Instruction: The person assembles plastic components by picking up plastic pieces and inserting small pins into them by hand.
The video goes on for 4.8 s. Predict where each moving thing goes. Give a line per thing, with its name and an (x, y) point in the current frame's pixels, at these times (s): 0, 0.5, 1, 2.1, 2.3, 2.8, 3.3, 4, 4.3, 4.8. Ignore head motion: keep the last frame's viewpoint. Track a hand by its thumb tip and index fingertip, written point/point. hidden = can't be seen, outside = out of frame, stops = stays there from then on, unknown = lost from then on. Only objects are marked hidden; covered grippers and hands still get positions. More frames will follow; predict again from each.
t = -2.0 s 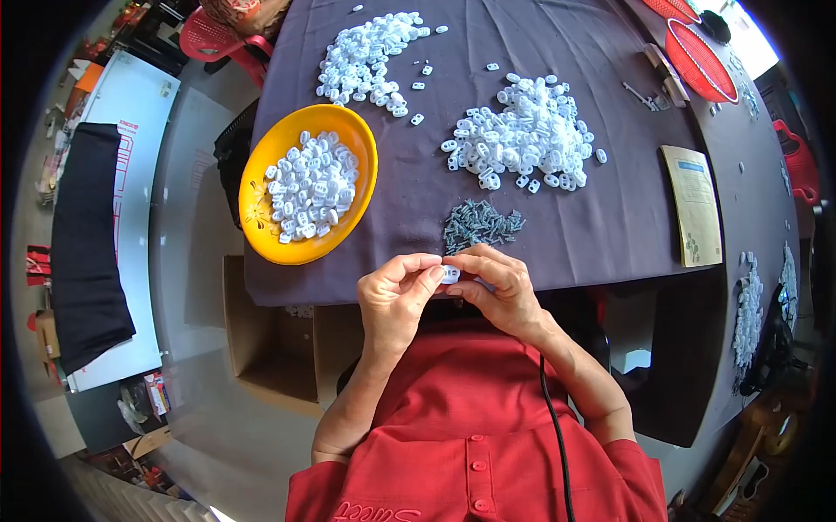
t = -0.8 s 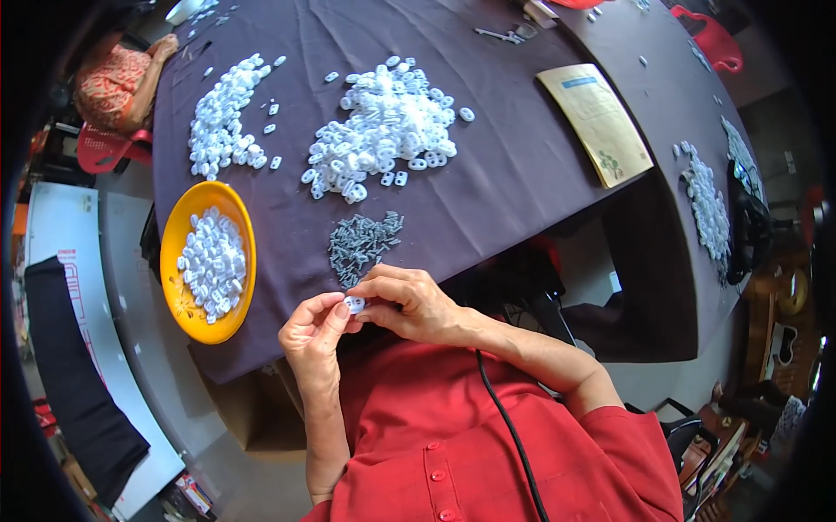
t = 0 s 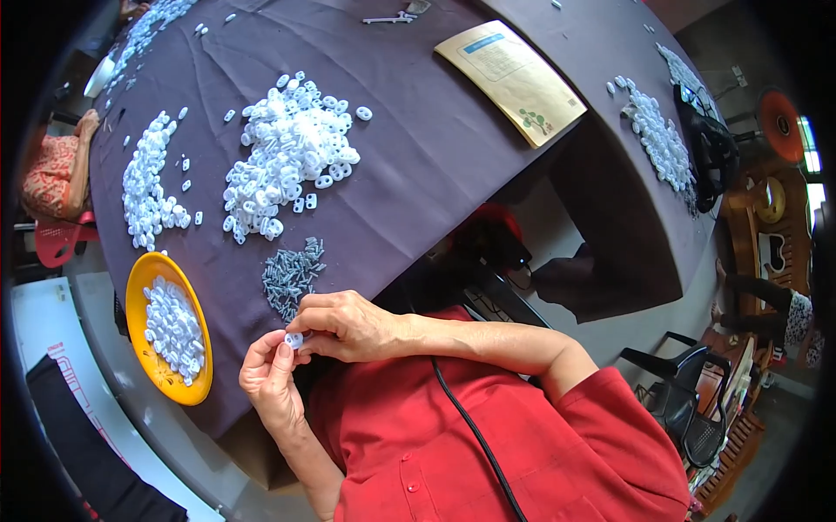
right hand: (308, 348)/(297, 333) (314, 340)/(295, 320) (315, 341)/(291, 320) (309, 341)/(282, 324) (307, 347)/(286, 328) (312, 352)/(285, 328) (309, 349)/(293, 332) (310, 346)/(291, 329) stops

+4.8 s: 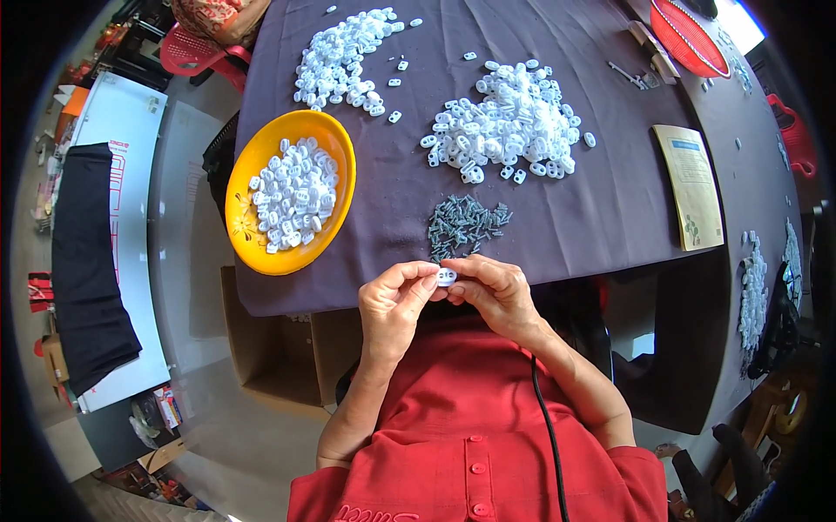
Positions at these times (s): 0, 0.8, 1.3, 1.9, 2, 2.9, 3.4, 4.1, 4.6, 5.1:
white oval plastic piece: hidden hidden hidden hidden hidden hidden hidden (533, 234) (481, 253) (461, 258)
left hand: (433, 276)/(436, 267) (433, 274)/(436, 265) (433, 271)/(436, 264) (439, 273)/(445, 265) (441, 273)/(446, 266) (311, 219)/(305, 202) (411, 253)/(412, 243) (529, 230)/(531, 224) (477, 246)/(482, 252) (452, 247)/(457, 251)
right hand: (455, 287)/(445, 262) (458, 281)/(444, 264) (461, 274)/(446, 268) (466, 271)/(453, 266) (464, 272)/(452, 267) (525, 230)/(520, 221) (526, 186)/(524, 173) (538, 234)/(535, 235) (500, 254)/(500, 250) (530, 210)/(530, 204)

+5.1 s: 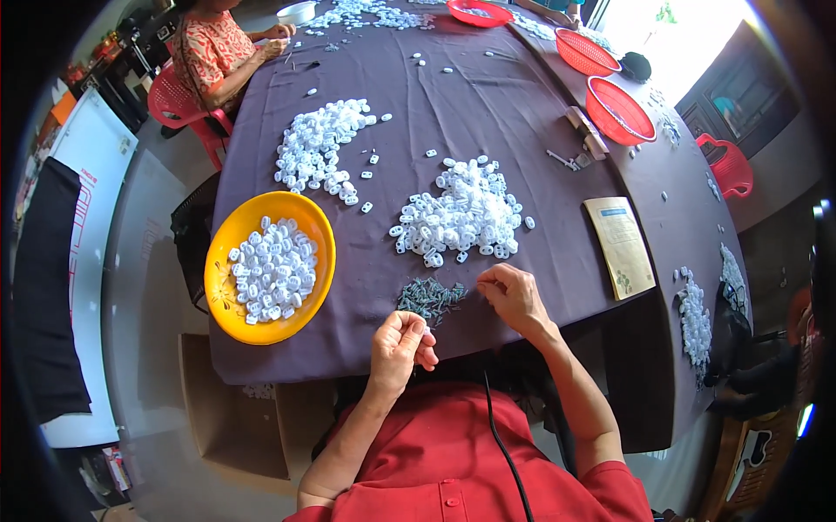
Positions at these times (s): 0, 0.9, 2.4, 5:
white oval plastic piece: (427, 330) (435, 317) (405, 322) (405, 323)
left hand: (419, 321)/(423, 325) (435, 318)/(431, 303) (402, 318)/(405, 323) (400, 320)/(402, 322)
right hand: (482, 287)/(481, 281) (457, 319)/(451, 316) (482, 265)/(482, 258) (507, 254)/(506, 250)

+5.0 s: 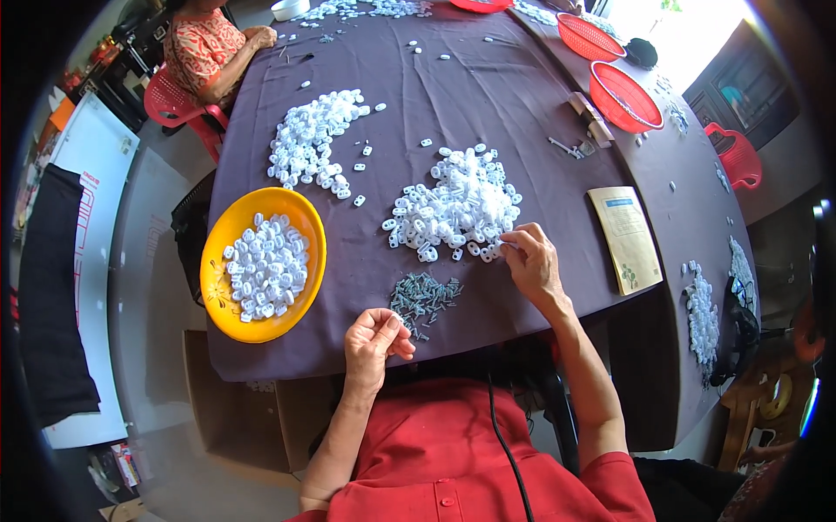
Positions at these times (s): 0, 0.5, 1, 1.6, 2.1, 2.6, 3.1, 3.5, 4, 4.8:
white oval plastic piece: (398, 320) (400, 321) (399, 318) (406, 321) (433, 311) hidden hidden hidden (450, 296) (433, 288)
left hand: (393, 316)/(395, 319) (393, 317)/(395, 319) (394, 316)/(397, 318) (405, 324)/(407, 325) (435, 316)/(432, 314) (457, 316)/(457, 311) (453, 311)/(451, 306) (458, 312)/(458, 309) (448, 295)/(450, 293) (435, 288)/(435, 290)
right hand: (506, 247)/(505, 243) (487, 262)/(488, 249) (483, 265)/(480, 255) (472, 278)/(468, 273) (465, 290)/(468, 286) (472, 293)/(471, 288) (468, 293)/(463, 289) (471, 293)/(465, 285) (462, 298)/(460, 285) (461, 287)/(461, 274)

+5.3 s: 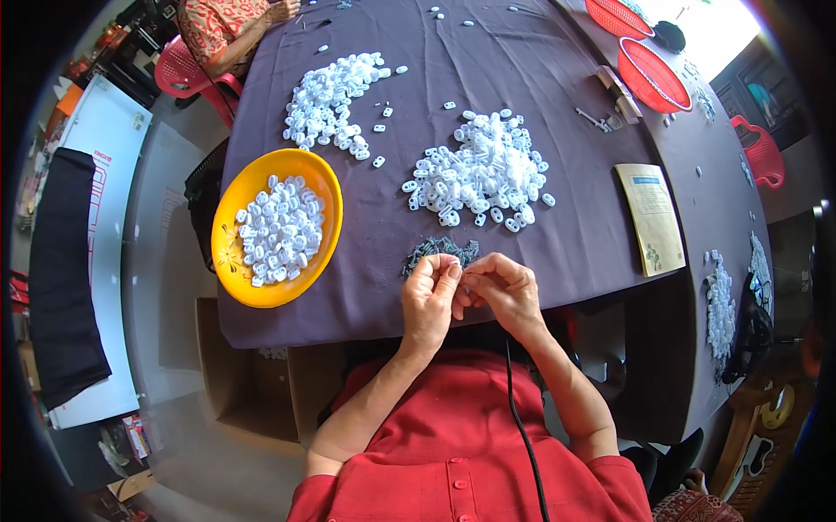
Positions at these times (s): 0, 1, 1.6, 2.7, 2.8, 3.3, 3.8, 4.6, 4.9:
white oval plastic piece: (458, 268) (462, 282) (456, 283) (456, 286) (457, 288) (458, 288) (457, 288) (461, 270) (469, 279)
white oval plastic piece: hidden hidden hidden (510, 242) (509, 247) (487, 248) (491, 255) (478, 277) (481, 272)
left hand: (455, 263)/(457, 264) (459, 280)/(462, 279) (454, 279)/(458, 278) (457, 286)/(456, 285) (457, 287)/(456, 286) (456, 288)/(455, 287) (455, 289)/(453, 286) (452, 270)/(453, 266) (463, 278)/(466, 273)
right hand: (469, 276)/(467, 274) (470, 282)/(471, 285) (473, 282)/(468, 281) (513, 247)/(517, 236) (513, 253)/(516, 242) (514, 251)/(510, 236) (499, 255)/(500, 248) (485, 281)/(478, 270) (486, 274)/(485, 256)

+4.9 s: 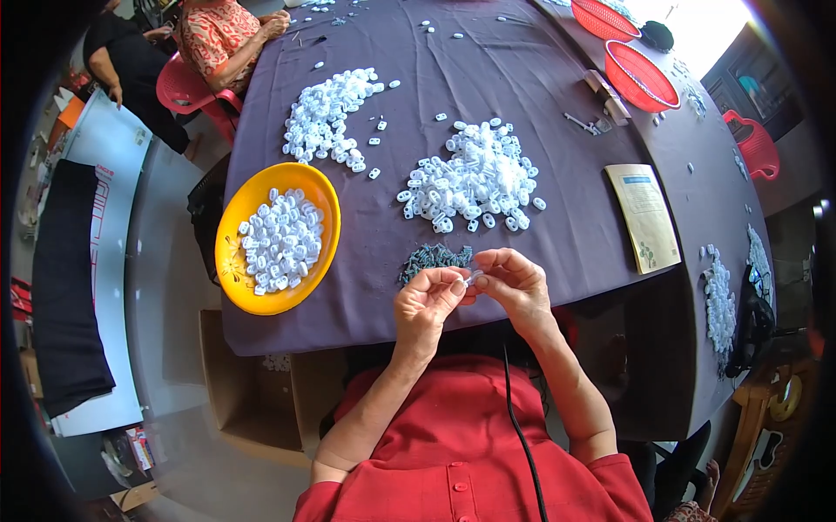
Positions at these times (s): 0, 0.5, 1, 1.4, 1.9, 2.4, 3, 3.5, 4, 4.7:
white oval plastic piece: (464, 282) (463, 282) (465, 285) (464, 286) (456, 279) (445, 262) (461, 251) (463, 242) (457, 245) (451, 247)
white oval plastic piece: (475, 275) (479, 275) (475, 278) (473, 278) (465, 267) (453, 255) (469, 243) (483, 232) (471, 238) (464, 241)
left hand: (458, 281)/(460, 277) (460, 281)/(460, 278) (464, 286)/(461, 282) (461, 285)/(461, 286) (454, 278)/(455, 279) (444, 262)/(444, 259) (457, 248)/(456, 248) (458, 238)/(457, 239) (454, 244)/(452, 242) (455, 242)/(453, 247)
right hand: (480, 278)/(479, 260) (481, 276)/(480, 267) (484, 281)/(474, 268) (479, 279)/(473, 270) (474, 265)/(467, 260) (459, 258)/(453, 245) (475, 248)/(469, 235) (486, 237)/(479, 226) (476, 237)/(468, 225) (468, 240)/(463, 231)

